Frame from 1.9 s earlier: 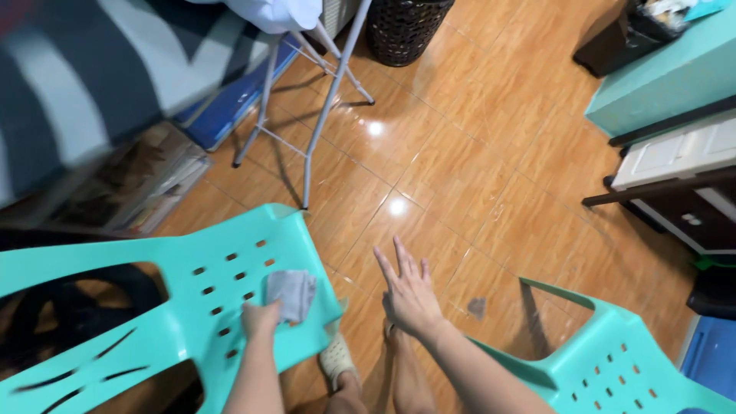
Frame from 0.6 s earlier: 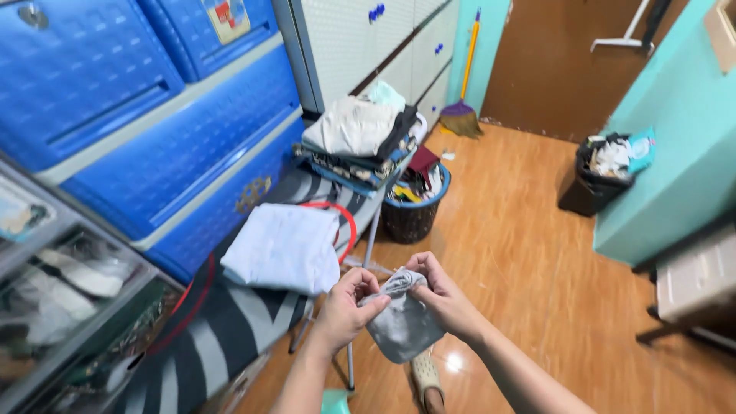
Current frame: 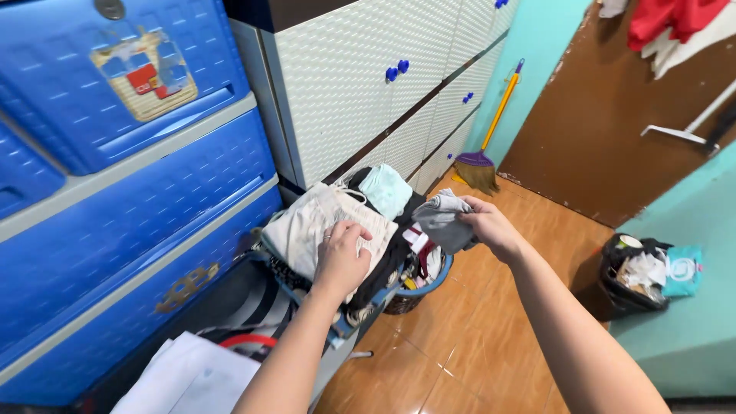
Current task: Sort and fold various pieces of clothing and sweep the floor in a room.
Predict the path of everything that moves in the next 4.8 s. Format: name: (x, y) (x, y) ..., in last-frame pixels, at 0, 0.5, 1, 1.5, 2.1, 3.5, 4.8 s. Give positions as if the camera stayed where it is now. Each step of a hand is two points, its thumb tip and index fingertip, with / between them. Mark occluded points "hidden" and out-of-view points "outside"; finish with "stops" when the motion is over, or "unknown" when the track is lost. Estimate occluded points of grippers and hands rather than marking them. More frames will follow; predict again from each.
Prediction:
small gray folded garment: (444, 222) (371, 184) (361, 180) (381, 200) stops
left hand: (364, 250)/(366, 237) (366, 230)/(344, 203) (365, 232)/(342, 206) (368, 264)/(348, 228) outside outside outside
right hand: (458, 215)/(445, 204) (374, 187)/(375, 162) (355, 186)/(349, 173) (436, 250)/(455, 216) outside unknown

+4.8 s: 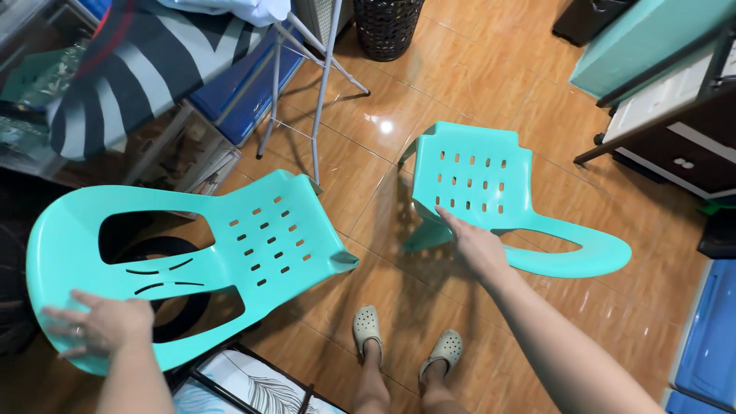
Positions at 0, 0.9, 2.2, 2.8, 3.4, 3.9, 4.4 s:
teal plastic chair: (224, 253) (293, 253) (458, 166) (523, 147) (516, 193) (670, 225) outside
teal plastic chair: (483, 201) (466, 221) outside (495, 147) (484, 194) (603, 217) (713, 229)
left hand: (136, 303)/(66, 295) (236, 330)/(197, 315) (418, 163)/(399, 143) (443, 146)/(455, 166) (426, 163)/(425, 162) (594, 217)/(591, 217) outside
right hand: (462, 240)/(440, 207) (503, 273)/(509, 274) outside (489, 159)/(485, 188) (533, 272)/(514, 241) outside/(727, 287) outside

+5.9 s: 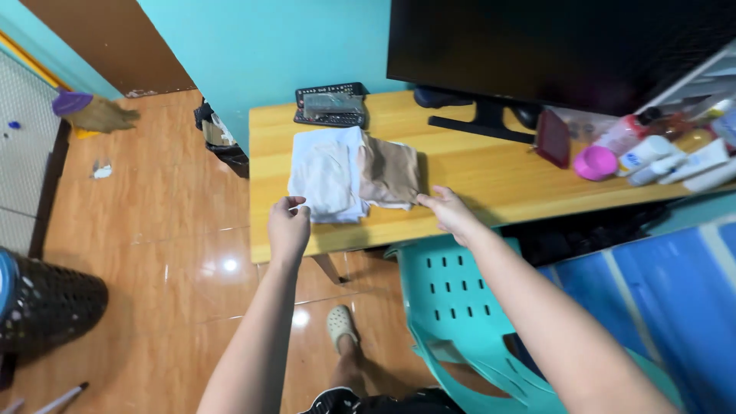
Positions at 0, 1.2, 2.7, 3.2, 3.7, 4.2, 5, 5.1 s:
stack of folded tan and white clothes: (351, 174) (337, 188) outside outside outside outside outside outside
left hand: (304, 207)/(301, 202) (292, 159)/(305, 180) outside outside outside outside outside outside
right hand: (419, 200)/(430, 189) (355, 186)/(371, 176) outside outside outside outside outside outside

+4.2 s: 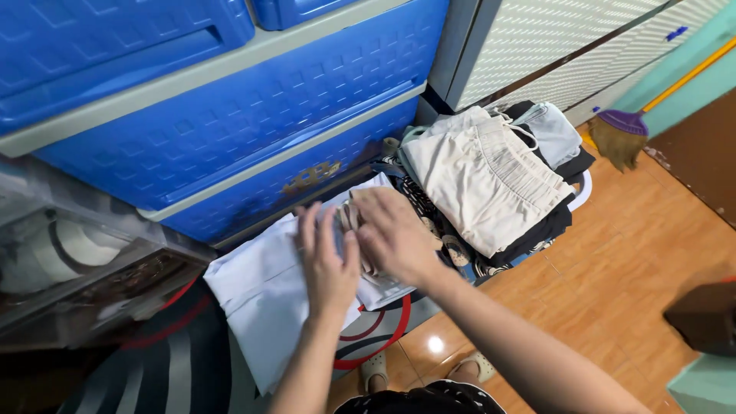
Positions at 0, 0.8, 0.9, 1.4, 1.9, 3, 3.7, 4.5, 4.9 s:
stack of folded tan and white clothes: (379, 241) (561, 229) (561, 229) hidden hidden hidden hidden hidden hidden
yellow and purple broom: (638, 115) (638, 115) (638, 115) (638, 115) (638, 115) (651, 103) (644, 183) (723, 265) (633, 223)
yellow long-handled dustpan: (588, 138) (588, 138) (588, 138) (588, 138) (588, 138) (599, 119) (544, 172) (526, 203) (544, 219)
left hand: (350, 235)/(332, 209) (719, 225)/(735, 190) (735, 226)/outside outside outside outside (697, 86)/(689, 72) (668, 130)/(656, 118) (704, 148)/(696, 140)
right hand: (365, 233)/(361, 197) outside outside outside outside outside outside outside outside

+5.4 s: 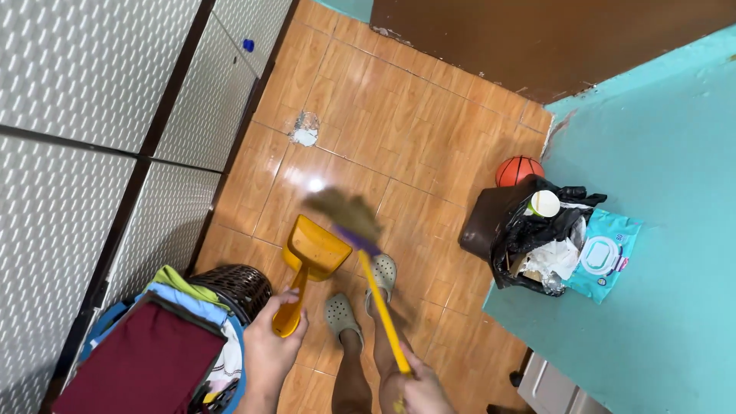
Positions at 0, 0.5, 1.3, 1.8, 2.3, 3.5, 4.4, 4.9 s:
yellow and purple broom: (363, 253) (398, 124) (447, 154) (346, 326) (435, 341) outside outside outside
yellow long-handled dustpan: (308, 262) (306, 303) (289, 315) (307, 339) (305, 368) (306, 383) outside outside
left hand: (303, 310)/(292, 299) (272, 405)/(256, 410) outside outside outside outside outside outside
right hand: (398, 381)/(402, 346) (398, 196)/(402, 187) (505, 266)/(503, 238) outside outside outside outside outside

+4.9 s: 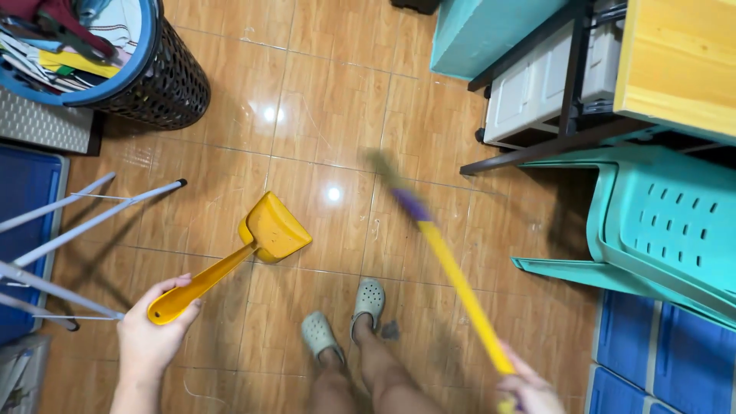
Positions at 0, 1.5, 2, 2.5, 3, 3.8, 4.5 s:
yellow and purple broom: (424, 224) (225, 277) (60, 377) (223, 401) (491, 320) outside outside
yellow long-handled dustpan: (262, 239) outside outside outside outside outside outside
left hand: (196, 298)/(186, 281) outside outside outside outside outside outside
right hand: (505, 379)/(503, 346) (321, 378)/(314, 335) outside/(203, 389) outside outside/(533, 409) outside outside

